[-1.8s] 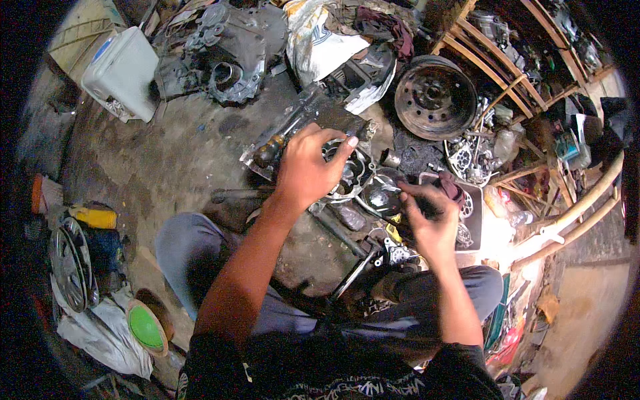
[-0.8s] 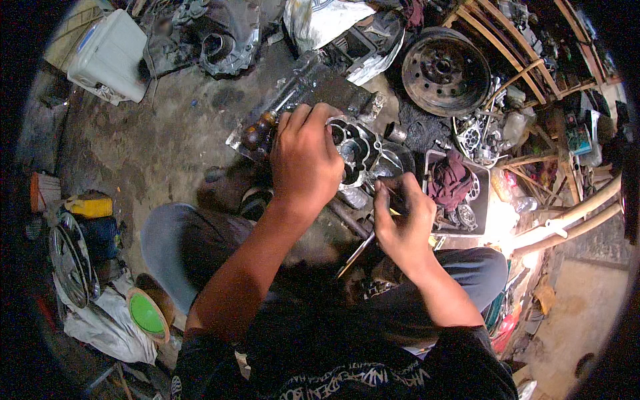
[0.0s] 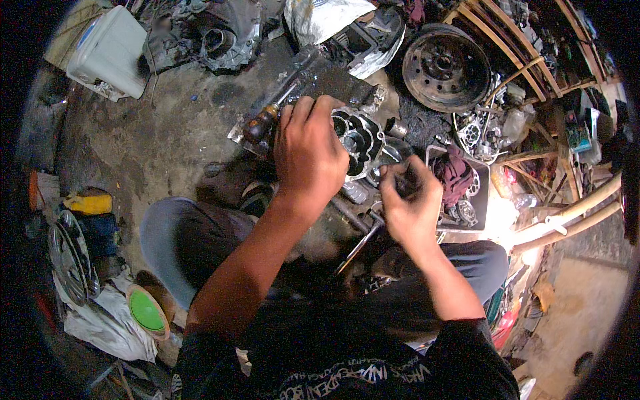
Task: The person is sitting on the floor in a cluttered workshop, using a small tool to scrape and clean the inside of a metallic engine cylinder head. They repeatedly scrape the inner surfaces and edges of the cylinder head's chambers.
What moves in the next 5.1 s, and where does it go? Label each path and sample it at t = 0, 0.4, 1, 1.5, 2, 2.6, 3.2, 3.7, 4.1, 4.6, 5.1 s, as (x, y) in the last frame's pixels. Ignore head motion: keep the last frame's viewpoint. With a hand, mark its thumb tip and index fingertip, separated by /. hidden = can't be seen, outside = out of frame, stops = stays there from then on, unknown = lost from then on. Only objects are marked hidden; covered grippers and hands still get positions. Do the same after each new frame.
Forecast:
black-handled scraper tool: (406, 183) (400, 195) (403, 190) (403, 189) (409, 180) (401, 177) (402, 165) (405, 174) (406, 159) (405, 171) (409, 160)
right hand: (382, 177)/(387, 177) (377, 183)/(384, 184) (382, 176)/(388, 179) (381, 175)/(391, 175) (389, 166)/(398, 168) (383, 172)/(388, 168) (385, 163)/(392, 158) (388, 162)/(397, 160) (388, 154)/(397, 153) (386, 162)/(392, 155) (390, 156)/(398, 148)

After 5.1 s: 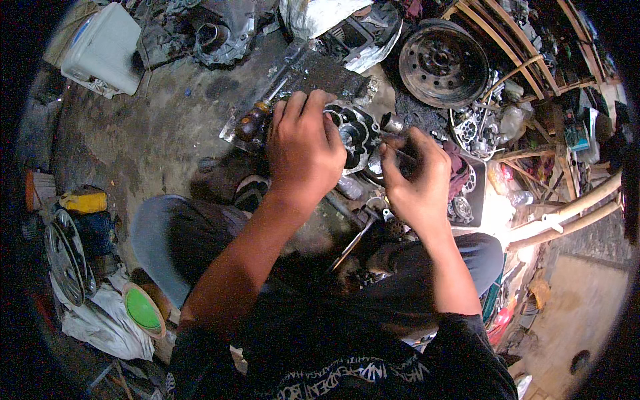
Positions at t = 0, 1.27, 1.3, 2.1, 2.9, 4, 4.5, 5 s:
black-handled scraper tool: (406, 157) (408, 147) (409, 150) (403, 155) (395, 189) (407, 198) (406, 196) (397, 189)
right hand: (386, 153)/(395, 145) (390, 139)/(397, 139) (389, 140)/(395, 140) (383, 146)/(390, 143) (375, 179)/(385, 180) (367, 187)/(379, 192) (368, 187)/(378, 190) (373, 181)/(381, 184)

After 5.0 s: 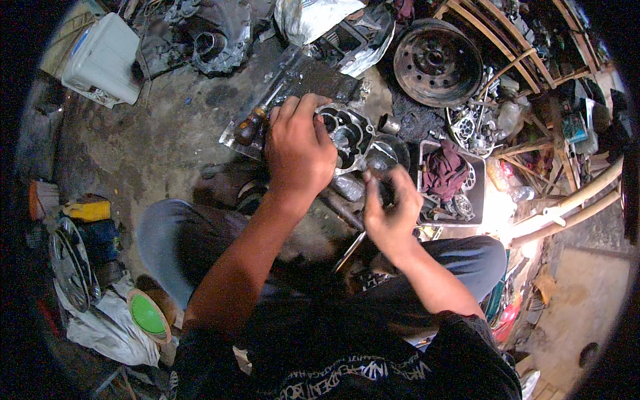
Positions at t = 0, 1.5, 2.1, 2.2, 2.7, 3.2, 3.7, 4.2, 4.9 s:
metal cylinder head: (340, 137) (341, 136) (339, 136) (341, 137) (340, 138) (342, 137) (344, 137) (341, 138) (327, 137)
black-handled scraper tool: (391, 186) (395, 177) (388, 182) (392, 175) (391, 172) (393, 167) (392, 174) (405, 167) (396, 180)
left hand: (316, 117)/(323, 104) (317, 117)/(322, 102) (315, 117)/(322, 102) (315, 116)/(323, 101) (317, 117)/(323, 104) (318, 117)/(325, 104) (319, 117)/(325, 103) (330, 114)/(326, 104) (313, 105)/(312, 98)
right hand: (367, 180)/(375, 182) (372, 175)/(379, 178) (370, 175)/(377, 173) (372, 169)/(380, 164) (374, 170)/(380, 170) (377, 161)/(383, 161) (375, 165)/(384, 164) (386, 159)/(392, 158) (380, 169)/(384, 162)

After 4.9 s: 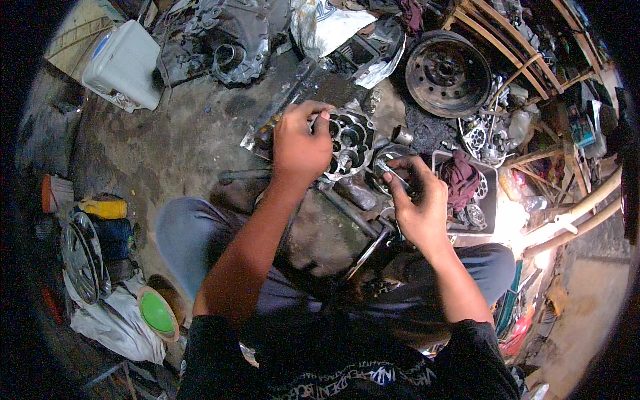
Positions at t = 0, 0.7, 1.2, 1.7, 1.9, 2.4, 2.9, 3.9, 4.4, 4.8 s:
right hand: (390, 174)/(395, 167) (372, 185)/(379, 186) (373, 183)/(376, 183) (378, 179)/(380, 180) (372, 186)/(376, 184) (373, 183)/(376, 180) (372, 181)/(376, 175) (364, 195)/(368, 181) stops

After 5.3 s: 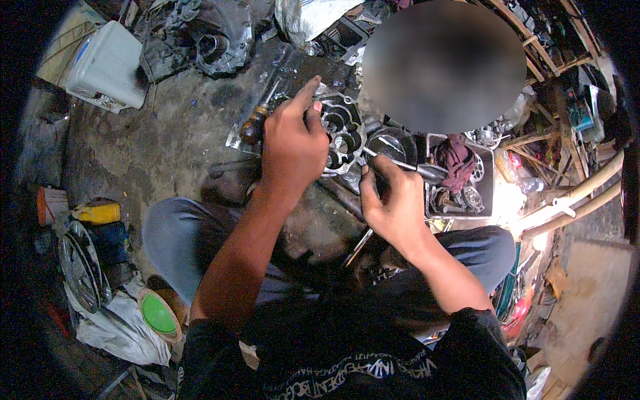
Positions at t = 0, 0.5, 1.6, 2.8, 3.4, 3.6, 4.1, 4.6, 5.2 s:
black-handled scraper tool: (408, 166) (395, 158) (396, 155) (397, 141) (395, 141) (393, 145) (392, 145) (393, 143) (396, 136)
right hand: (367, 172)/(371, 167) (370, 162)/(374, 159) (374, 151)/(376, 149) (378, 138)/(381, 136) (380, 137)/(383, 129) (379, 142)/(381, 135) (376, 141)/(379, 136) (375, 138)/(378, 137) (376, 136)/(376, 130)

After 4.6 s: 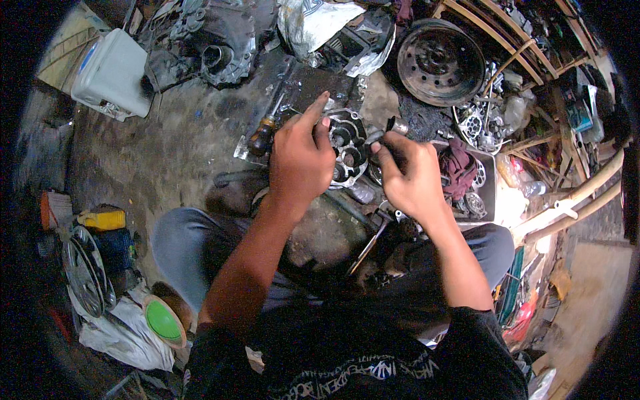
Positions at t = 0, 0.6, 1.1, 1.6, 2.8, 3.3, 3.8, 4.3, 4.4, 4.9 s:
black-handled scraper tool: (396, 152) (399, 146) (397, 142) (396, 138) (388, 134) (392, 132) (407, 178) (410, 172) (409, 171) (410, 166)
right hand: (379, 148)/(381, 147) (380, 146)/(380, 140) (382, 141)/(384, 137) (377, 140)/(380, 138) (369, 137)/(369, 129) (373, 131)/(378, 124) (366, 178)/(371, 178) (370, 177)/(375, 177) (366, 185)/(371, 184) (364, 185)/(367, 181)

